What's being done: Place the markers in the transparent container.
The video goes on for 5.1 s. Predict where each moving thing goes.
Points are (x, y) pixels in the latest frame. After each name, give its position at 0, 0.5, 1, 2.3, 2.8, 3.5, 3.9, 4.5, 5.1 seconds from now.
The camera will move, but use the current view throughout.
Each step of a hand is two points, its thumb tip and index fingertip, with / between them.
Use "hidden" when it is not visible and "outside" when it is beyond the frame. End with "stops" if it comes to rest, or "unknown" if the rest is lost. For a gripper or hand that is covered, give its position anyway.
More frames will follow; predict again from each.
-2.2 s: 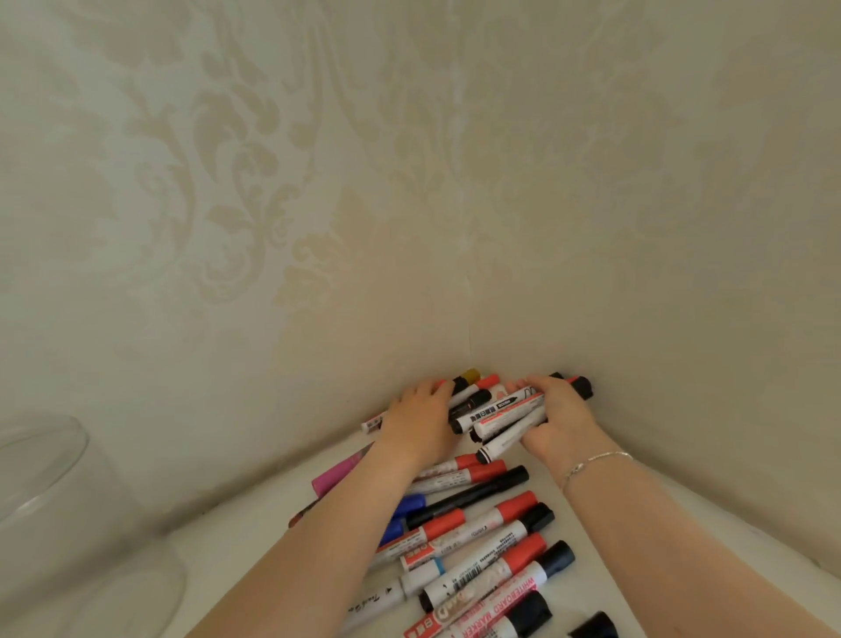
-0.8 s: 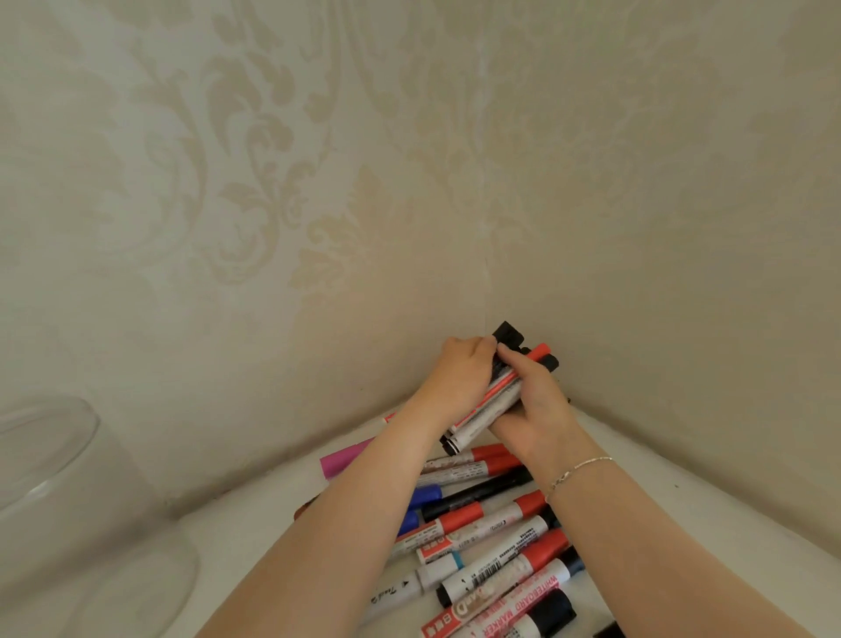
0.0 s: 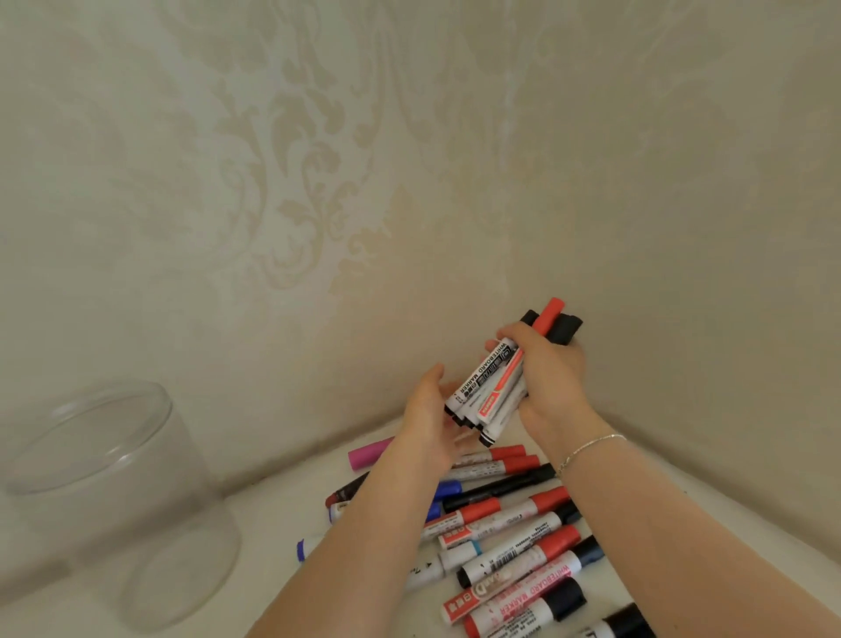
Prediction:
transparent plastic container: (129, 502) (129, 502) (129, 502) (209, 500) (319, 443) (380, 404) (384, 417) (387, 395) (397, 372)
bunch of black- and red-capped markers: (510, 372) (407, 357) (78, 266) (217, 445) (334, 476) (384, 439) (404, 464) (394, 434) (407, 404)
bunch of one gold-capped and two red-capped markers: (503, 412) (503, 412) (503, 412) (503, 412) (503, 412) (503, 412) (503, 412) (503, 412) (458, 410)
left hand: (450, 366)/(483, 384) (399, 389)/(407, 384) outside (260, 494)/(237, 421) (375, 488)/(365, 379) (419, 493)/(380, 310) (422, 505)/(391, 323) (406, 473)/(353, 319) (424, 437)/(372, 294)
right hand: (497, 332)/(512, 327) (365, 325)/(403, 264) (4, 208)/(69, 171) (158, 439)/(183, 372) (286, 398)/(331, 293) (384, 403)/(358, 348) (396, 397)/(360, 426) (483, 393)/(447, 369) (466, 411)/(441, 392)

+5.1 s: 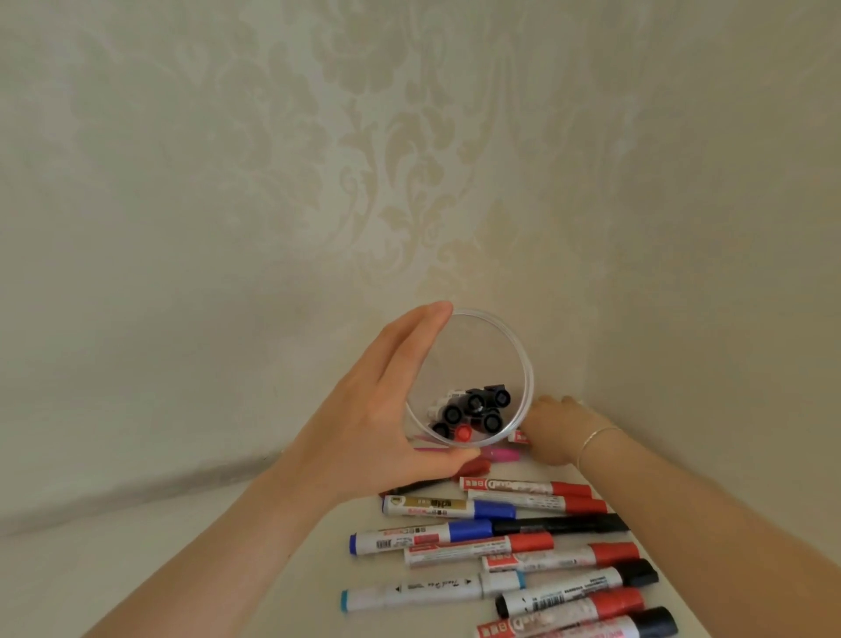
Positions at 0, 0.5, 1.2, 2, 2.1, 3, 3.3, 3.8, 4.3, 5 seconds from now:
transparent plastic container: (467, 381) (437, 419) (426, 398) (403, 409) (400, 409) (377, 420) (374, 413) (397, 420) (392, 418) (393, 411)
bunch of black- and red-capped markers: (470, 413) (448, 452) (446, 423) (419, 432) (417, 432) (405, 429) (399, 434) (403, 460) (401, 454) (405, 445)
bunch of one gold-capped and two red-capped markers: (523, 434) (539, 383) hidden hidden (290, 474) (206, 473) (236, 473) (292, 473) (218, 516) hidden
left hand: (483, 450)/(453, 302) (463, 503)/(420, 330) (474, 463)/(388, 297) (448, 473)/(386, 332) (443, 471)/(377, 330) (420, 468)/(358, 337) (419, 472)/(355, 336) (444, 486)/(388, 329) (429, 477)/(368, 330) (422, 476)/(365, 346)
right hand: (532, 437)/(509, 413) (534, 373)/(531, 377) (413, 376)/(405, 368) (428, 426)/(404, 400) (405, 433)/(405, 409) (379, 377)/(382, 375) (381, 396)/(368, 399) (397, 409)/(386, 393) (387, 412)/(355, 415) (551, 499)/(520, 463)

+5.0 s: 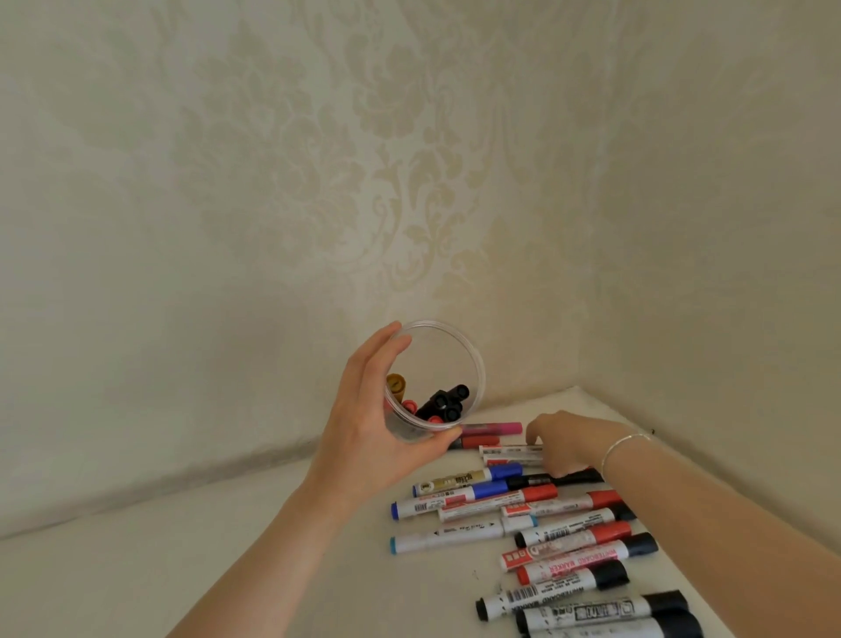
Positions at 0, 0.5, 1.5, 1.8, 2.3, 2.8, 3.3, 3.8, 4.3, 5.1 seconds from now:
transparent plastic container: (432, 380) (426, 380) (429, 388) (430, 389) (429, 389) (415, 380) (391, 384) (391, 389) (384, 394) (379, 393)
bunch of black- and red-capped markers: (443, 405) (437, 405) (442, 407) (444, 410) (443, 409) (427, 402) (402, 406) (403, 409) (397, 412) (391, 413)
bunch of one gold-capped and two red-capped markers: (401, 393) (394, 392) (402, 390) (402, 389) (405, 390) (383, 390) (358, 394) (362, 397) (355, 401) (346, 403)
pair of slim red-capped white markers: (526, 456) (531, 418) (425, 387) (428, 392) (424, 387) (411, 390) (386, 391) (387, 397) (379, 401) (372, 402)
dark pen with red cap: (470, 442) (470, 442) (470, 442) (470, 442) (470, 442) (470, 442) (450, 439) (397, 324) (375, 387) (368, 389)
pink marker: (486, 429) (486, 429) (486, 429) (486, 429) (486, 429) (486, 429) (486, 429) (486, 429) (486, 429) (425, 280)
left hand: (456, 430)/(410, 332) (451, 427)/(403, 331) (458, 429)/(405, 327) (464, 429)/(409, 324) (462, 429)/(410, 325) (443, 421)/(385, 331) (415, 427)/(363, 334) (420, 426)/(362, 338) (413, 428)/(356, 341) (406, 434)/(357, 360)
right hand: (555, 460)/(527, 436) (541, 426)/(539, 429) (427, 387)/(422, 351) (410, 368)/(434, 384) (422, 374)/(408, 355) (481, 328)/(475, 326) (472, 434)/(471, 433) (411, 310)/(414, 302) (416, 303)/(419, 318) (433, 280)/(455, 195)

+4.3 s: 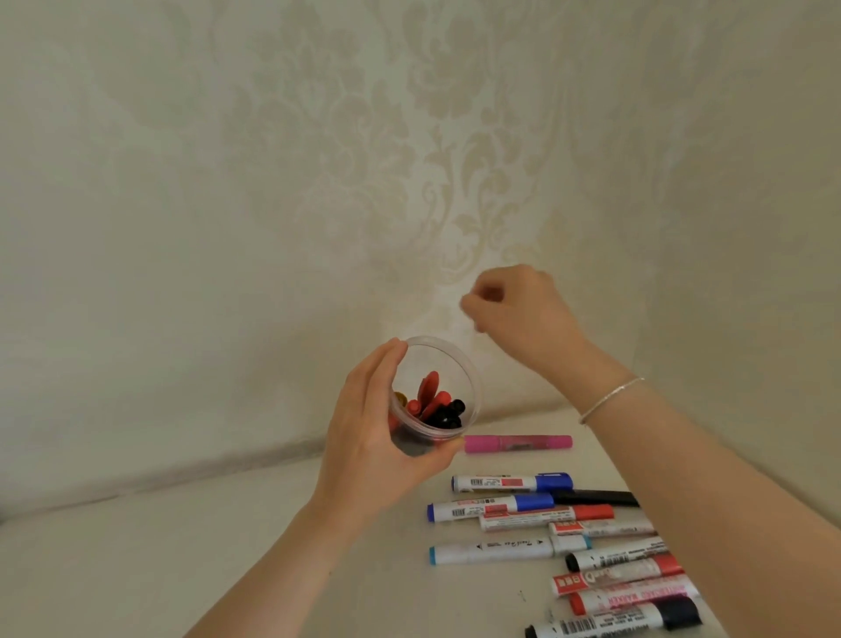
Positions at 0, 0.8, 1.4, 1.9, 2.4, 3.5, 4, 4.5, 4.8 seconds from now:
transparent plastic container: (432, 395) (426, 394) (427, 392) (438, 404) (443, 404) (437, 406) (432, 405) (446, 407) (443, 404)
bunch of black- and red-capped markers: (445, 416) (438, 416) (441, 415) (446, 432) (450, 440) (446, 433) (442, 430) (452, 433) (451, 428)
dark pen with red cap: (428, 389) (418, 390) (399, 394) hidden hidden hidden hidden hidden hidden
pink marker: (518, 443) (495, 273) (439, 392) hidden hidden (450, 407) (445, 405) (453, 413) (468, 413)
pair of blue-capped markers: (501, 495) (501, 495) (501, 495) (501, 495) (501, 495) (497, 475) (554, 378) (456, 391) (437, 392)
left hand: (462, 434)/(404, 337) (454, 440)/(404, 357) (459, 438)/(405, 352) (467, 445)/(418, 348) (472, 450)/(429, 356) (462, 454)/(413, 364) (455, 450)/(404, 364) (472, 452)/(421, 357) (470, 448)/(419, 354)
right hand: (469, 298)/(470, 314) (493, 274)/(527, 179) (449, 364)/(433, 360) (406, 400)/(400, 390) (422, 401)/(429, 409) (509, 494)/(504, 477) (567, 405)/(559, 399) (471, 395)/(468, 347) (451, 387)/(438, 378)

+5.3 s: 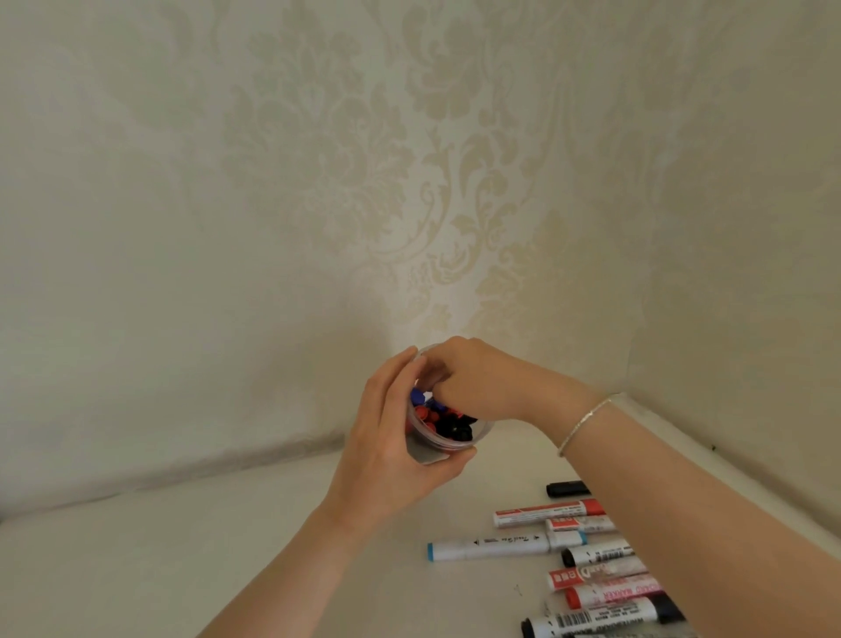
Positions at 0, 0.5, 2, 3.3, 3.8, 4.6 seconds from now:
transparent plastic container: (445, 405) (492, 402) (489, 414) (480, 408) stops
bunch of black- and red-capped markers: (453, 428) (502, 432) (496, 440) (491, 432) stops
pink marker: (487, 406) (513, 404) (507, 413) (503, 411) stops
pair of blue-capped markers: (427, 400) (474, 406) (470, 416) (467, 411) stops
pair of all-black and red-capped markers: (574, 506) (574, 506) (585, 363) (512, 391) (484, 392) (476, 398)
left hand: (470, 447)/(422, 352) (515, 460)/(469, 364) (511, 463)/(462, 371) (509, 459)/(448, 348) (507, 459)/(449, 350) (503, 459)/(454, 369)
right hand: (440, 386)/(405, 384) (582, 356)/(549, 358) (559, 390)/(534, 353) (541, 375)/(524, 365) (470, 361)/(485, 346) (535, 342)/(534, 344)

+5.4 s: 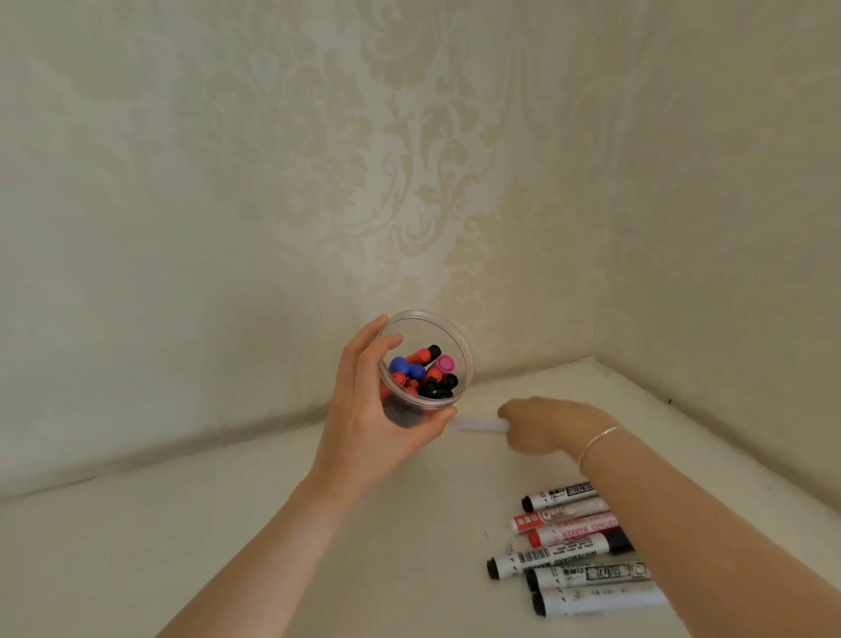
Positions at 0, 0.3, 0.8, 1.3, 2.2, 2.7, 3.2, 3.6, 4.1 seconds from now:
transparent plastic container: (424, 366) (429, 365) (422, 363) (427, 366) (429, 371) (427, 379) (427, 379) (432, 389) (435, 393)
bunch of black- and red-capped markers: (436, 387) (440, 386) (435, 381) (441, 383) (440, 388) (445, 397) (443, 402) (447, 412) (450, 410)
pink marker: (443, 364) (447, 364) (441, 361) (448, 366) (447, 368) hidden hidden hidden (453, 379)
pair of blue-capped markers: (407, 368) (411, 368) (405, 364) (413, 366) (412, 369) (417, 373) (419, 376) (422, 387) (427, 383)
pair of teal-tipped and red-capped white markers: (493, 425) (499, 289) (451, 327) (473, 343) (415, 335) (411, 351) (399, 365) (396, 376) (398, 376)
left hand: (450, 410)/(403, 334) (455, 408)/(406, 330) (451, 406)/(387, 305) (460, 406)/(397, 306) (457, 411)/(394, 312) (459, 423)/(412, 335) (460, 443)/(391, 307) (464, 455)/(409, 329) (464, 458)/(408, 337)
right hand: (512, 428)/(502, 421) (511, 319)/(516, 323) (462, 361)/(475, 366) (486, 357)/(482, 343) (409, 344)/(403, 333) (436, 346)/(394, 348) (427, 350)/(385, 360) (412, 365)/(393, 391) (417, 355)/(389, 363)

